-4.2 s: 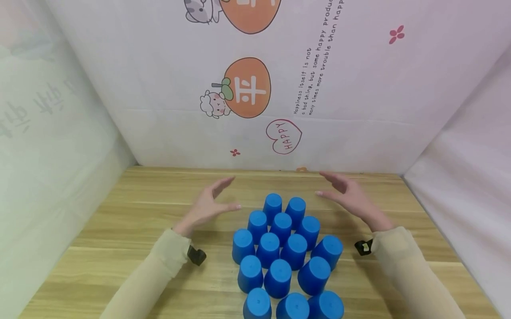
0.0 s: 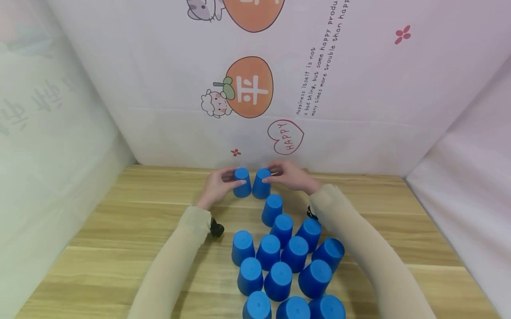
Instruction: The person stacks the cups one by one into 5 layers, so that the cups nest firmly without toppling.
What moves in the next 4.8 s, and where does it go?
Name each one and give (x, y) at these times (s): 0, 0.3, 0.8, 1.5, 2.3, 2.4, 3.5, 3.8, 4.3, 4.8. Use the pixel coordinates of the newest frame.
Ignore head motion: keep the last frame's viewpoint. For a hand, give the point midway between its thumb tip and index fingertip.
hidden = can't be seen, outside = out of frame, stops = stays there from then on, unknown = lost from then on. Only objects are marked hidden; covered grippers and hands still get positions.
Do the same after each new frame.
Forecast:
blue plastic cup: (272, 209) (272, 209) (272, 209) (272, 209) (272, 209) (272, 209) (273, 210) (274, 210) (273, 186) (284, 164)
left hand: (247, 175) (247, 175) (247, 175) (247, 175) (247, 175) (247, 174) (281, 200) (283, 202) (279, 178) (290, 157)
right hand: (269, 175) (267, 176) (277, 171) (302, 194) (313, 225) stops

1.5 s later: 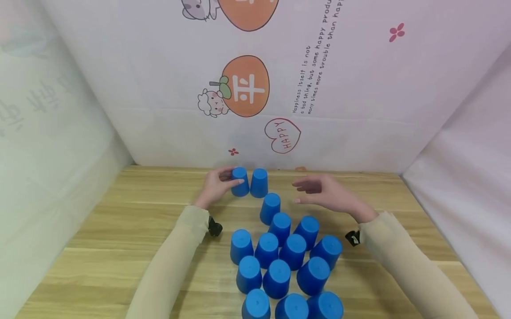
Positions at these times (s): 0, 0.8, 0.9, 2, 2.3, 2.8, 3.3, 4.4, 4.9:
blue plastic cup: (271, 207) (271, 207) (271, 207) (271, 208) (271, 209) (270, 185) (281, 163) (278, 185) (278, 184)
left hand: (244, 174) (244, 174) (245, 173) (279, 198) (280, 201) (276, 176) (287, 155) (287, 176) (284, 169)
right hand: (299, 192) (310, 222) stops

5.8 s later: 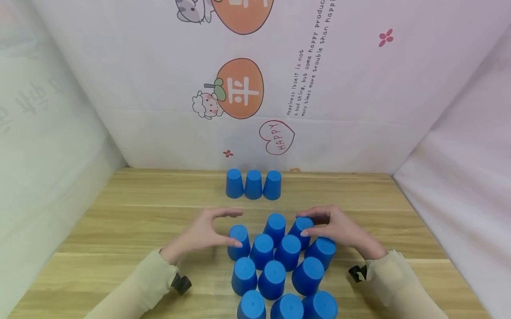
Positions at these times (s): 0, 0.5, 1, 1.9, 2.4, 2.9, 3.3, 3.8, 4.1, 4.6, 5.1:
blue plastic cup: (301, 231) (302, 232) (301, 223) (294, 187) stops
right hand: (306, 223) (306, 223) (308, 215) (297, 178) (296, 178) (304, 178) (318, 190) (323, 217) (325, 234) (327, 248) (326, 249)

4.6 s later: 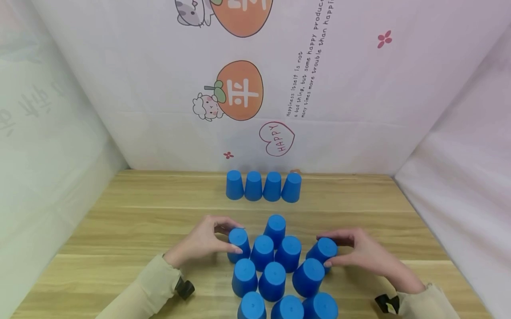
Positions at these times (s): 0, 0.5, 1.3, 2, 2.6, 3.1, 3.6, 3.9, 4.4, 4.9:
blue plastic cup: (323, 253) (323, 253) (323, 229) (316, 199) (312, 188) stops
right hand: (327, 249) (326, 250) (327, 223) (322, 193) (316, 182) (316, 182) (320, 173) (324, 165) (303, 186) (282, 217)

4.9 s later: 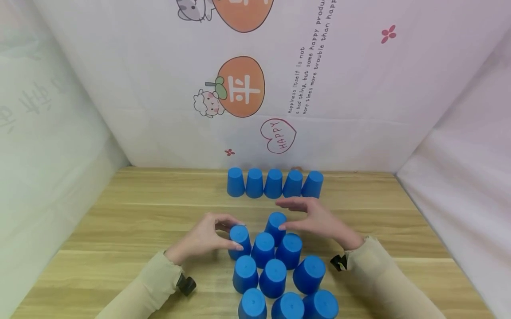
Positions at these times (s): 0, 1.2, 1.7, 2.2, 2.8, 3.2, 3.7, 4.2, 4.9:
blue plastic cup: (240, 242) (238, 209) (240, 171) (244, 159) stops
left hand: (248, 235) (245, 202) (248, 161) (252, 148) (252, 149) (251, 148) (257, 164) (270, 221) (273, 243)

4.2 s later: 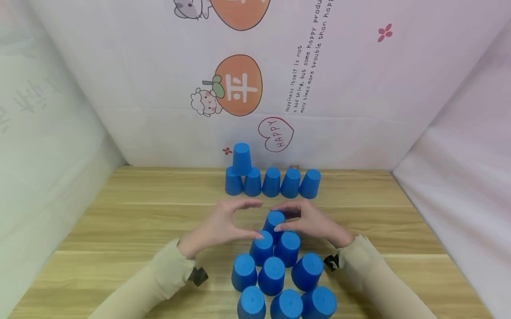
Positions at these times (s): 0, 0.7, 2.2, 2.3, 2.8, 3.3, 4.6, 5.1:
blue plastic cup: (275, 225) (275, 224) (304, 165) (307, 159) stops
left hand: (268, 219) (272, 241) stops
right hand: (279, 218) (279, 218) (313, 155) (317, 149) (315, 148) (314, 151) (310, 173) (295, 215)

